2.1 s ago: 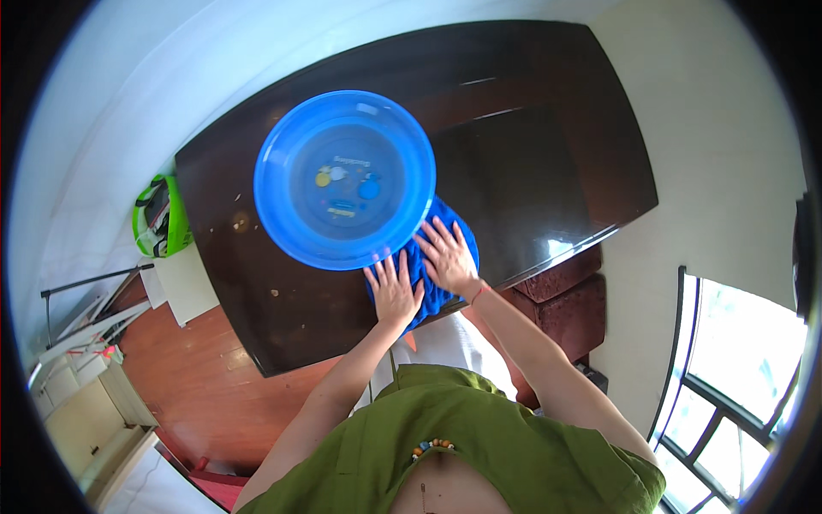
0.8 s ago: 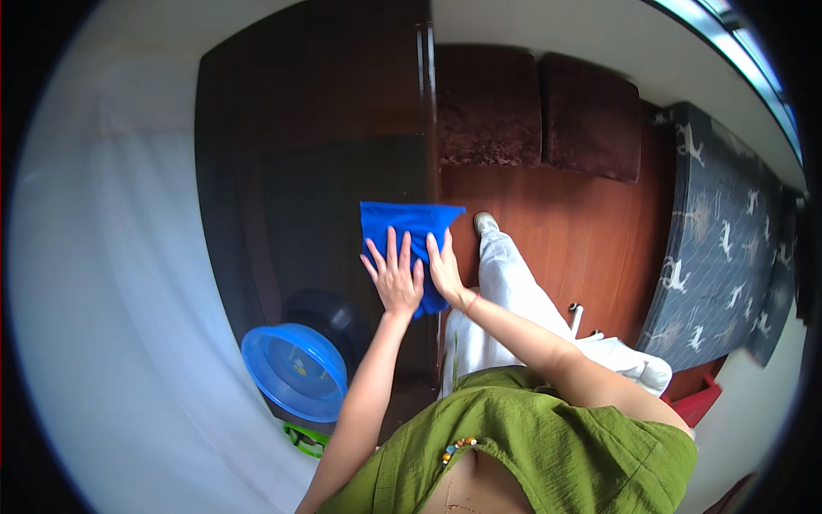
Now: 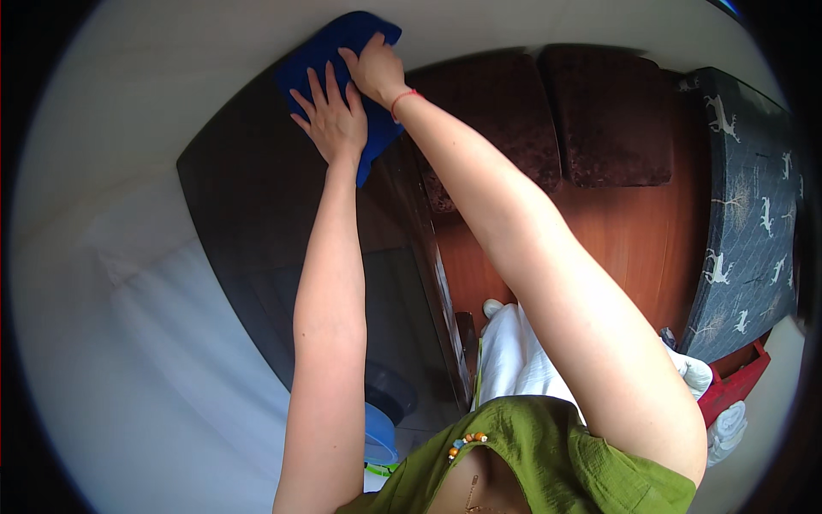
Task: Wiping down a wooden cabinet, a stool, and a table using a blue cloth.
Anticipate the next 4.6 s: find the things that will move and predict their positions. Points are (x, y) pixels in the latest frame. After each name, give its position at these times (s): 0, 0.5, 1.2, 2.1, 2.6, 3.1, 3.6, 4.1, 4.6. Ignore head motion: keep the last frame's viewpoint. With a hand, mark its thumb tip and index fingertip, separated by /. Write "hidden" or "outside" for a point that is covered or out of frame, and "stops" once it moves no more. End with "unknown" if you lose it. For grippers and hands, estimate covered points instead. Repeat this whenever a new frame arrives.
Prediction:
blue cloth: (344, 87) (341, 117) (421, 318) (467, 440) (453, 396) (421, 314) (455, 410) (422, 426) (355, 422)
left hand: (352, 83)/(327, 62) (351, 99)/(323, 77) (435, 327)/(419, 310) (486, 451)/(469, 448) (476, 403)/(451, 397) (443, 330)/(413, 321) (474, 420)/(450, 427) (418, 425)/(404, 435) (349, 421)/(342, 429)
right hand: (338, 53)/(376, 41) (328, 68)/(365, 43) (423, 301)/(448, 266) (470, 449)/(479, 421) (448, 392)/(461, 366) (398, 300)/(404, 264) (461, 425)/(441, 408) (428, 428)/(411, 421) (351, 422)/(334, 415)

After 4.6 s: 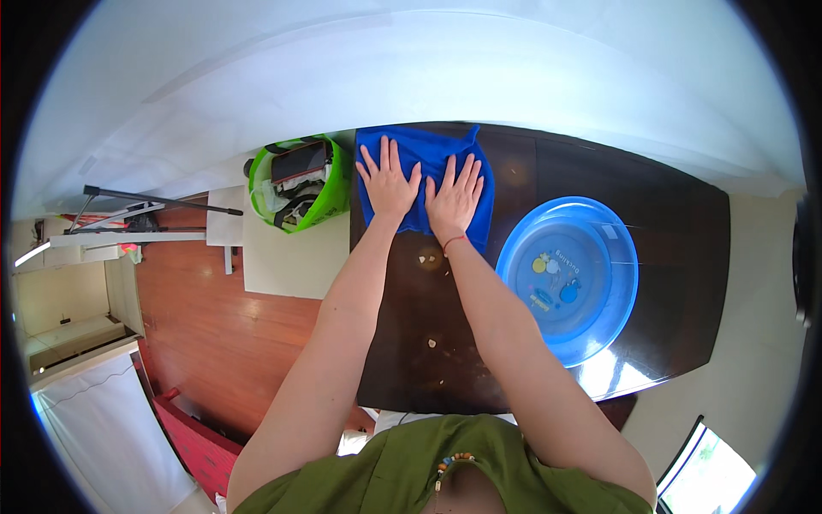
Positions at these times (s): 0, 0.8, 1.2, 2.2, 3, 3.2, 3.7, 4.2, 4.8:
blue cloth: (423, 182) (435, 285) (475, 346) (617, 286) (639, 194) (643, 220) (633, 340) (677, 249) (690, 210)
left hand: (417, 165)/(391, 139) (429, 284)/(421, 254) (473, 348)/(466, 320) (611, 284)/(601, 259) (640, 184)/(631, 159) (645, 218)/(646, 192) (633, 348)/(641, 322) (680, 248)/(679, 223) (690, 208)/(688, 182)
right hand: (430, 177)/(455, 155) (441, 290)/(449, 262) (481, 354)/(487, 330) (623, 280)/(640, 265) (649, 184)/(661, 173) (652, 214)/(662, 201) (638, 346)/(653, 331) (684, 247)/(696, 239) (700, 208)/(708, 202)

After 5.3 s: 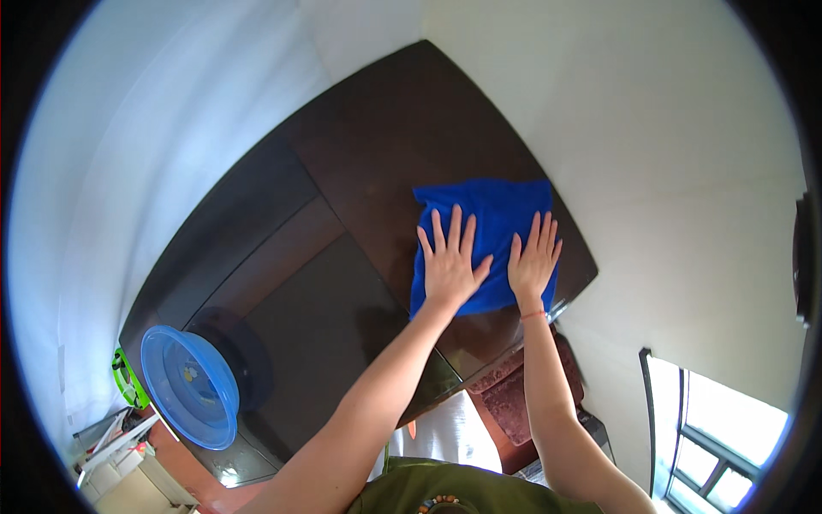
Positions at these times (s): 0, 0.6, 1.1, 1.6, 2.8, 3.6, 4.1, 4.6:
blue cloth: (485, 245) (428, 358) (516, 261) (345, 304) (281, 333) (247, 446) (216, 441) (183, 389)
left hand: (489, 257)/(471, 217) (421, 390)/(417, 359) (518, 271)/(522, 234) (337, 307)/(314, 281) (280, 341)/(249, 332) (249, 448)/(236, 458) (214, 448)/(212, 454) (184, 392)/(170, 390)
right hand: (518, 235)/(540, 213) (435, 369)/(458, 339) (540, 247)/(557, 227) (347, 300)/(343, 266) (273, 318)/(258, 292) (242, 442)/(224, 429) (204, 443)/(188, 434) (176, 379)/(166, 359)

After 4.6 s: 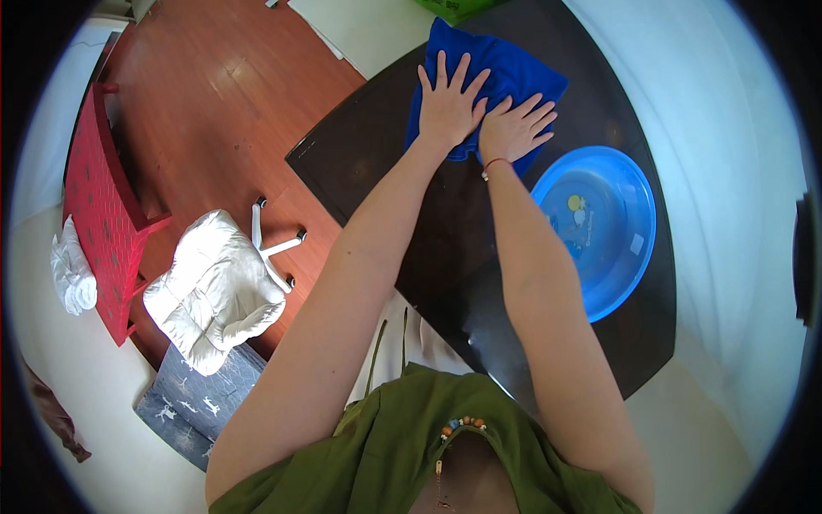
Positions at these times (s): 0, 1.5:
blue cloth: (485, 96) (554, 341)
left hand: (485, 100)/(487, 70) (529, 324)/(545, 326)
right hand: (507, 95)/(540, 91) (577, 343)/(585, 342)

